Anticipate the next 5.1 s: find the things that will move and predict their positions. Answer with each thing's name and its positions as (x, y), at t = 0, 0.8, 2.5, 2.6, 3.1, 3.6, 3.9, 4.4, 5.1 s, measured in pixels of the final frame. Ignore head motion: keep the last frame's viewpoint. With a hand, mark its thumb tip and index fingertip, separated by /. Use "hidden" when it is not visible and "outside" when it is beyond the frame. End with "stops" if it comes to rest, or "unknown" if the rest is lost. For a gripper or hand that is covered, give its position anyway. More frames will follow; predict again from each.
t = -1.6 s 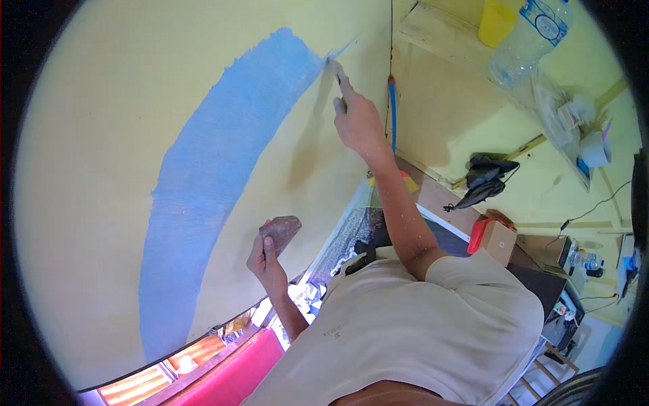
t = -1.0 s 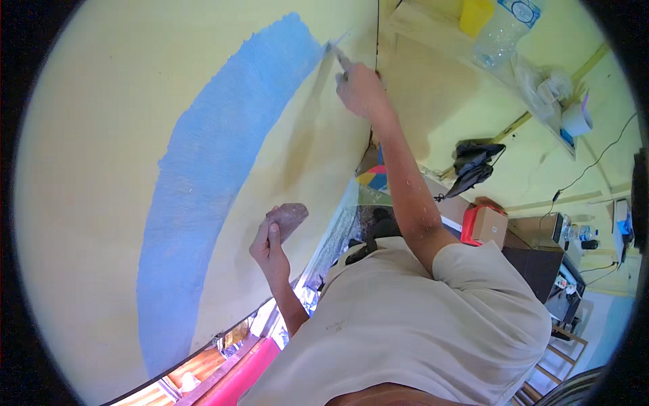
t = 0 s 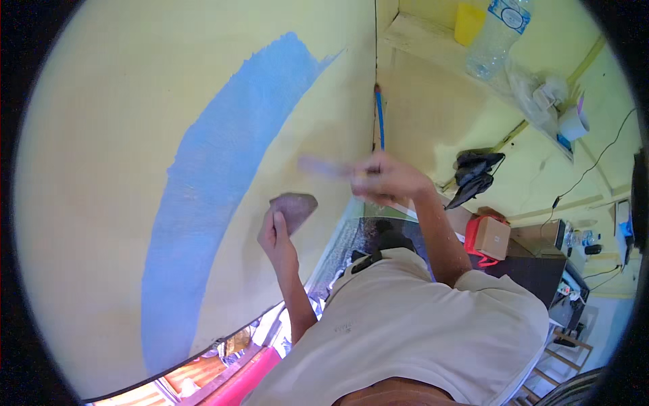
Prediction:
putty knife with yellow handle: (343, 172) (385, 169) (361, 91) (349, 97) (342, 85) (341, 85) (343, 80) (339, 87) (349, 94)
brown sandpaper piece: (293, 211) (325, 173) (308, 196) (296, 209) (293, 221) (297, 213) (297, 209) (300, 209) (295, 215)
left hand: (279, 212)/(284, 202) (319, 185)/(320, 176) (300, 199)/(302, 192) (286, 212)/(288, 204) (282, 223)/(284, 217) (285, 214)/(288, 208) (285, 211)/(289, 207) (289, 210)/(292, 205) (284, 217)/(288, 210)
right hand: (354, 177)/(338, 166) (400, 180)/(384, 172) (362, 96)/(351, 91) (353, 94)/(342, 89) (341, 86)/(340, 71) (339, 82)/(335, 72) (339, 83)/(334, 73) (338, 91)/(337, 78) (339, 93)/(338, 84)

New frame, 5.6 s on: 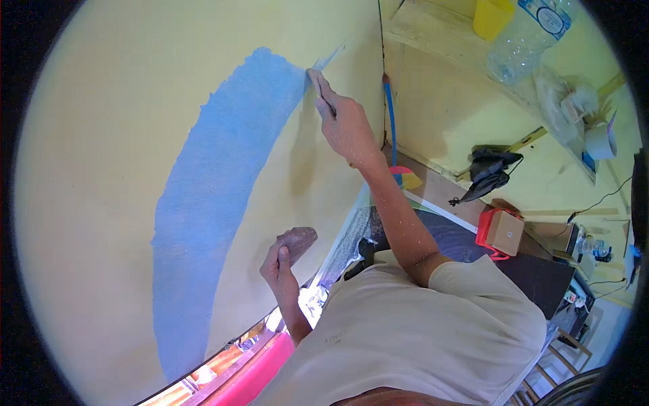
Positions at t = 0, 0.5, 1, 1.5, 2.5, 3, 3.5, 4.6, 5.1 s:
putty knife with yellow handle: (327, 95) (334, 90) (334, 83) (335, 79) (331, 76) (339, 69) (344, 63) (341, 109) (338, 96)
brown sandpaper piece: (296, 244) (299, 246) (302, 252) (305, 255) (311, 255) (315, 261) (320, 260) (313, 245) (312, 242)
left hand: (285, 247)/(288, 237) (285, 249)/(288, 239) (290, 254)/(292, 244) (290, 257)/(294, 248) (299, 257)/(302, 246) (302, 266)/(303, 254) (306, 264)/(308, 252) (301, 250)/(302, 240) (298, 248)/(300, 239)
right hand: (320, 105)/(319, 76) (334, 98)/(333, 78) (332, 88)/(330, 64) (335, 91)/(331, 69) (331, 80)/(335, 71) (341, 77)/(343, 75) (348, 71)/(347, 65) (344, 96)/(329, 112) (339, 87)/(333, 102)

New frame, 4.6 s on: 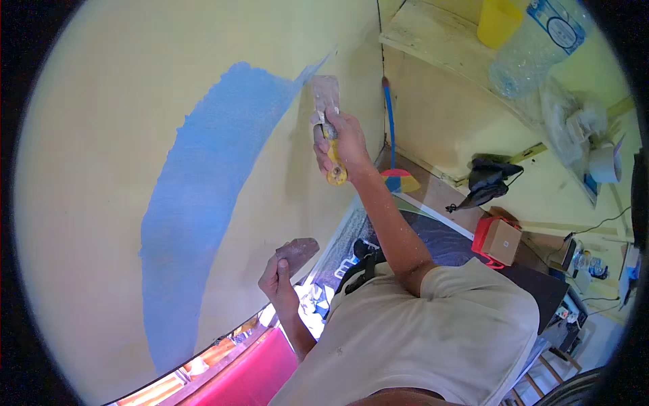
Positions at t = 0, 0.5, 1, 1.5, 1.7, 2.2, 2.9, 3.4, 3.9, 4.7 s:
putty knife with yellow handle: (328, 121) (325, 108) (329, 109) (329, 115) (330, 116) (329, 115) (328, 116) (320, 119) (317, 121) (315, 125)
brown sandpaper piece: (297, 254) (296, 251) (294, 245) (292, 241) (291, 241) (294, 243) (295, 247) (298, 251) stops
left hand: (284, 259)/(287, 248) (282, 257)/(285, 248) (279, 251)/(283, 240) (275, 247)/(278, 236) (275, 247)/(279, 236) (277, 249)/(282, 239) (278, 254)/(281, 242) (281, 258)/(283, 248) stops
right hand: (331, 108)/(315, 123) (327, 97)/(320, 114) (331, 98)/(329, 112) (330, 101)/(331, 114) (329, 102)/(328, 115) (327, 104)/(327, 116) (322, 100)/(324, 113) (316, 108)/(313, 123) stops

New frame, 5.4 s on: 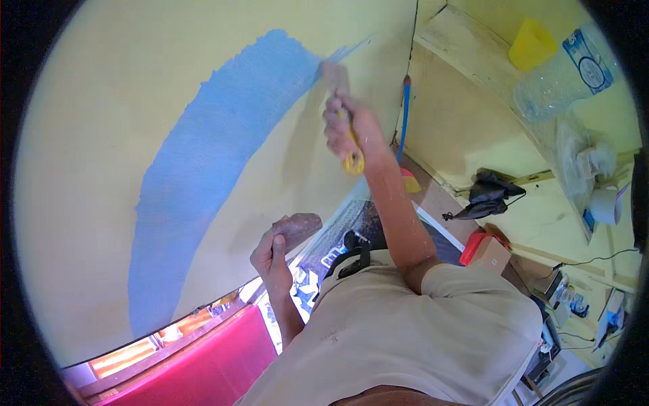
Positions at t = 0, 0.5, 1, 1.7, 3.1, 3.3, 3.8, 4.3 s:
putty knife with yellow handle: (342, 107) (370, 173) (337, 156) (286, 168) (273, 171) (272, 177) (268, 176) (267, 174)
brown sandpaper piece: (297, 229) (296, 175) (229, 137) (220, 149) stops
left hand: (278, 234)/(281, 221) (279, 183)/(287, 186) (208, 146)/(199, 153) (208, 178)/(202, 186) stops
right hand: (340, 85)/(337, 102) (375, 182)/(359, 174) (339, 150)/(321, 163) (284, 161)/(270, 171) (272, 157)/(282, 184) (269, 160)/(281, 187) (263, 162)/(277, 191) (265, 162)/(277, 192)

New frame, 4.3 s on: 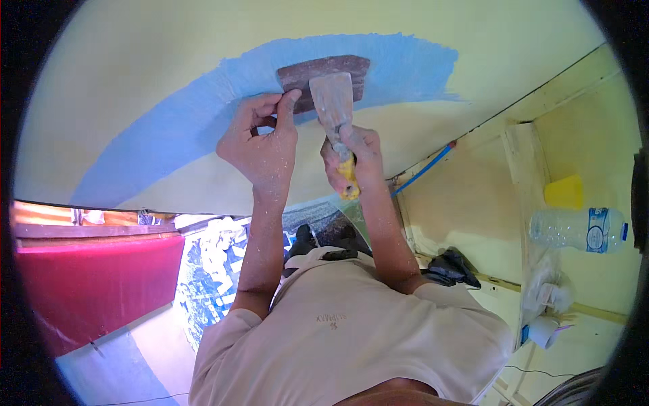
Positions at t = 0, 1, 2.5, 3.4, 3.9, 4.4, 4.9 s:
putty knife with yellow handle: (340, 139) (341, 155) (362, 160) (334, 149) (332, 152) (330, 148) (334, 147)
right hand: (349, 128)/(333, 159) (347, 139)/(326, 155) (363, 155)/(344, 172) (333, 134)/(319, 149) (332, 135)/(321, 155) stops

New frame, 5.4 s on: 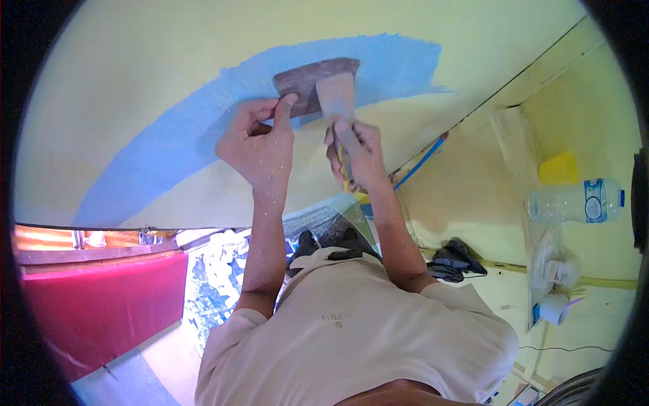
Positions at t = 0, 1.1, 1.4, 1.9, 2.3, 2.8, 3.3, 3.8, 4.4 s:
putty knife with yellow handle: (341, 132) (333, 146) (333, 148) (338, 145) (337, 136) (337, 144) (336, 133) (341, 140) (341, 124)
right hand: (339, 124)/(330, 148) (332, 137)/(324, 159) (330, 135)/(325, 157) (336, 135)/(329, 157) (334, 127)/(327, 150) (334, 135)/(328, 158) (334, 129)/(328, 152) (339, 131)/(334, 153) (340, 117)/(332, 141)

